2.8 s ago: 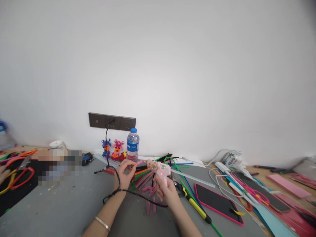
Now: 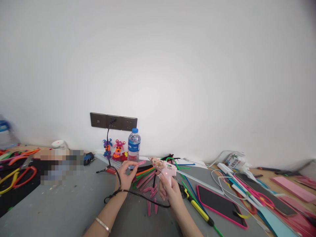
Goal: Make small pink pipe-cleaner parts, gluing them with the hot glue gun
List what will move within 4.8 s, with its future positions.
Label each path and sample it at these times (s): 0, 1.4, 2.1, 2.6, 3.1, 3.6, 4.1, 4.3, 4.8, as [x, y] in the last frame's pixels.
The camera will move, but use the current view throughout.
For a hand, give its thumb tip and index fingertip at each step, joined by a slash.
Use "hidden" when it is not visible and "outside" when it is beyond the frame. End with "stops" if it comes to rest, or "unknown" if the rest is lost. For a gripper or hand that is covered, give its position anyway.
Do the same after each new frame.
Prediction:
pink hot glue gun: [166, 170] [163, 172] [160, 173] [161, 173] [162, 172] [163, 158] [57, 174] [14, 218] [58, 197]
right hand: [161, 175]/[155, 176] [159, 176]/[156, 183] [156, 179]/[155, 185] [157, 177]/[157, 187] [157, 176]/[158, 184] [165, 164]/[161, 171] [54, 186]/[62, 181] outside/[30, 215] [62, 213]/[70, 191]

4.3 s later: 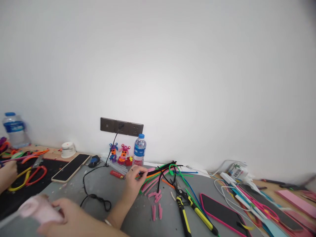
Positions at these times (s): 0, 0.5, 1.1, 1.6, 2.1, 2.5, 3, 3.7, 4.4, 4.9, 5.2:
pink hot glue gun: [39, 209] [71, 194] [76, 195] [76, 195] [76, 195] [76, 195] hidden hidden hidden hidden hidden
folded pink pipe-cleaner piece: [151, 170] [150, 169] [148, 168] [150, 169] [154, 172] [157, 175] [156, 176] [157, 178] [155, 175] [155, 174] [157, 177]
folded pink pipe-cleaner piece: [160, 211] [160, 211] [160, 211] [162, 211] [167, 191] [173, 174] [170, 175] [168, 176] [172, 175] [169, 177] [171, 174]
left hand: [145, 170]/[148, 174] [144, 170]/[147, 173] [144, 170]/[145, 172] [146, 171]/[147, 173] [148, 173]/[150, 176] [150, 176]/[153, 179] [151, 177]/[153, 180] [153, 180]/[155, 183] [151, 176]/[151, 178] [151, 175]/[150, 177] [152, 179]/[153, 181]
right hand: outside/[47, 210] [72, 211]/[79, 191] [155, 186]/[154, 191] [164, 208]/[160, 204] [164, 190]/[167, 194] [172, 173]/[170, 171] [168, 174]/[167, 174] [167, 176]/[166, 174] [172, 174]/[175, 179] [170, 175]/[171, 176] [172, 172]/[171, 175]

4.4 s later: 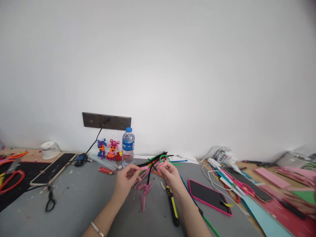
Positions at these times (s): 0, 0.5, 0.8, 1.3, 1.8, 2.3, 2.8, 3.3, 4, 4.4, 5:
folded pink pipe-cleaner piece: [144, 169] [143, 167] [145, 170] [144, 169] [142, 168] [146, 176] [146, 177] [146, 177] [145, 176] [146, 175] [144, 173]
folded pink pipe-cleaner piece: [160, 167] [157, 169] [159, 166] [157, 165] [156, 167] [152, 172] [149, 174] [154, 169] [159, 170] [162, 170] [155, 185]
left hand: [139, 170]/[140, 172] [139, 169]/[139, 171] [140, 173]/[142, 174] [140, 171]/[140, 173] [140, 169]/[138, 172] [145, 175]/[142, 179] [146, 176]/[143, 179] [145, 175]/[143, 178] [145, 175]/[142, 177] [143, 173]/[141, 176] [142, 172]/[140, 173]
right hand: [160, 166]/[163, 170] [157, 167]/[160, 167] [160, 164]/[160, 167] [157, 166]/[160, 169] [157, 166]/[158, 169] [153, 170]/[154, 174] [149, 173]/[151, 176] [154, 167]/[155, 172] [159, 167]/[158, 169] [161, 164]/[163, 170] [155, 176]/[157, 179]

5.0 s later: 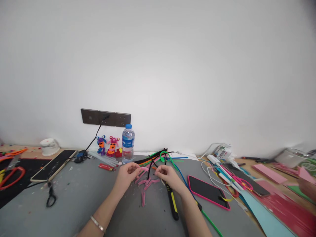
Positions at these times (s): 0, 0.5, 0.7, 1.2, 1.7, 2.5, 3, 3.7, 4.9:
folded pink pipe-cleaner piece: [143, 199] [143, 200] [143, 199] [159, 163] [148, 171] [146, 172] [146, 172] stops
left hand: [142, 169]/[140, 170] [140, 166]/[139, 168] [139, 165]/[138, 167] [142, 168]/[140, 170] [145, 173]/[143, 175] [144, 173]/[143, 176] [144, 173]/[143, 174] [145, 172]/[143, 174] [144, 167]/[138, 170]
right hand: [154, 172]/[157, 175] [145, 197]/[143, 198] [142, 204]/[141, 204] [157, 163]/[158, 167] [147, 169]/[148, 174] [146, 172]/[148, 176] [148, 172]/[148, 175] stops

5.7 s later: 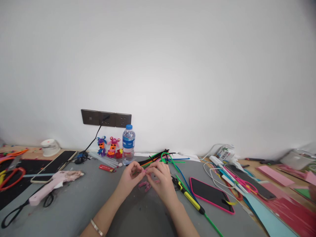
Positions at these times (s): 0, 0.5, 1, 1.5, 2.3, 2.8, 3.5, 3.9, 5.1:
folded pink pipe-cleaner piece: [144, 171] [143, 171] [144, 171] [145, 171] [145, 171] [145, 171] [147, 171] [136, 161] [147, 171]
folded pink pipe-cleaner piece: [145, 170] [144, 170] [145, 170] [146, 170] [146, 169] [146, 169] [148, 169] [137, 159] [148, 169]
left hand: [147, 172]/[140, 172] [145, 171]/[140, 171] [141, 168]/[138, 167] [141, 169]/[139, 168] [140, 170]/[140, 167] [141, 171]/[140, 167] [141, 172]/[143, 171] [132, 163]/[131, 162] [141, 170]/[143, 171]
right hand: [148, 172]/[147, 175] [147, 173]/[145, 173] [146, 173]/[147, 171] [147, 172]/[147, 172] [148, 173]/[149, 171] [150, 173]/[149, 175] [151, 173]/[149, 174] [168, 162]/[172, 170] [150, 173]/[150, 171]

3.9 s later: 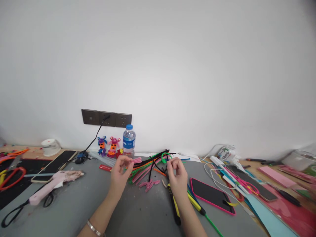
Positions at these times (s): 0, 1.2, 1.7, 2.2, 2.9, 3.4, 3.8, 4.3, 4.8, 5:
folded pink pipe-cleaner piece: [137, 161] [148, 171] stops
folded pink pipe-cleaner piece: [138, 159] [148, 169] stops
left hand: [133, 163]/[131, 162] [141, 170]/[143, 171] [141, 170]/[142, 168] [142, 170]/[143, 169] [144, 171]/[144, 172] [144, 170]/[144, 172] [144, 171]/[144, 172] [144, 171]/[144, 172] [143, 171]/[143, 173] [142, 172]/[142, 173]
right hand: [168, 162]/[172, 170] [151, 173]/[151, 171] [151, 172]/[152, 173] [151, 172]/[153, 174] [151, 172]/[152, 174] [151, 173]/[154, 171] [152, 172]/[153, 170] [152, 172]/[153, 174] [150, 172]/[152, 173] [149, 173]/[152, 174]

